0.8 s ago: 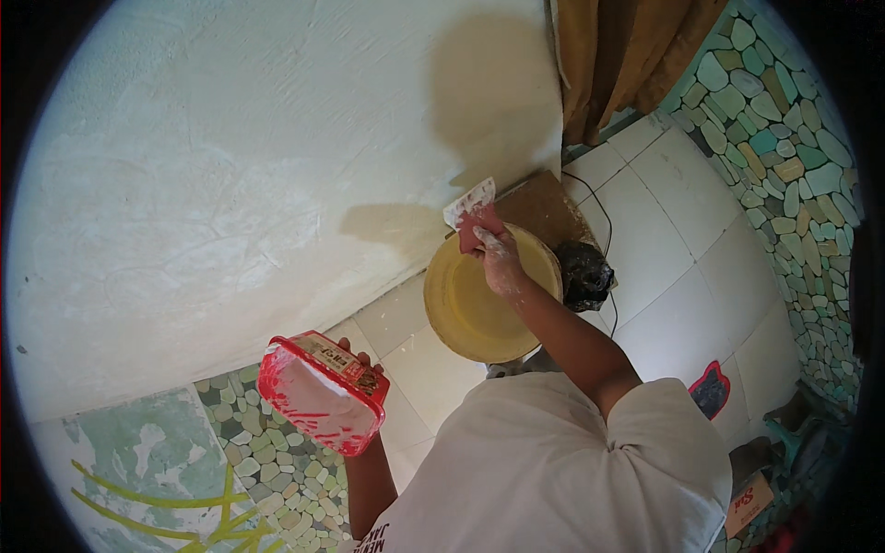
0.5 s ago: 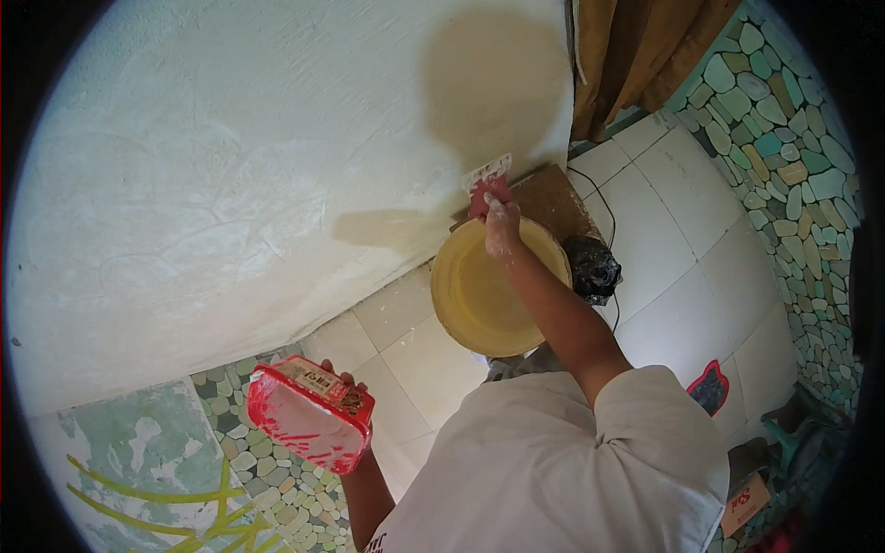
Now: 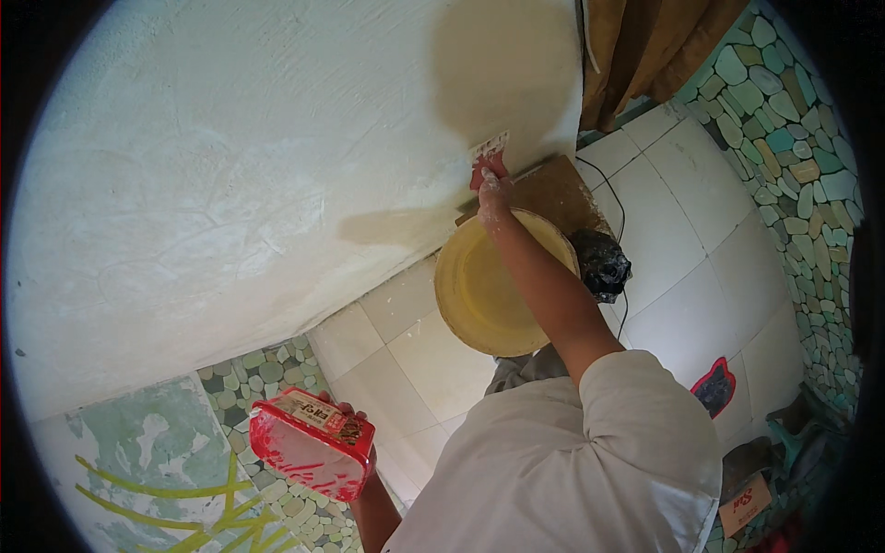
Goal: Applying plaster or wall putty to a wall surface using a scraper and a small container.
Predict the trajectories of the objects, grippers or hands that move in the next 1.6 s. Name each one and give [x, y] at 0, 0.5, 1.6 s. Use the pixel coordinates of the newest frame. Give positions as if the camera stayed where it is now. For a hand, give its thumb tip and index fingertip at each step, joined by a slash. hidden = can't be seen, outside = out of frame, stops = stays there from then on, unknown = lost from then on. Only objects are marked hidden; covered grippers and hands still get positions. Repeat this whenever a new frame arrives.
red putty scraper: [489, 156] [477, 160] [411, 186]
right hand: [481, 164]/[479, 158] [470, 160]/[473, 152] [407, 199]/[410, 185]

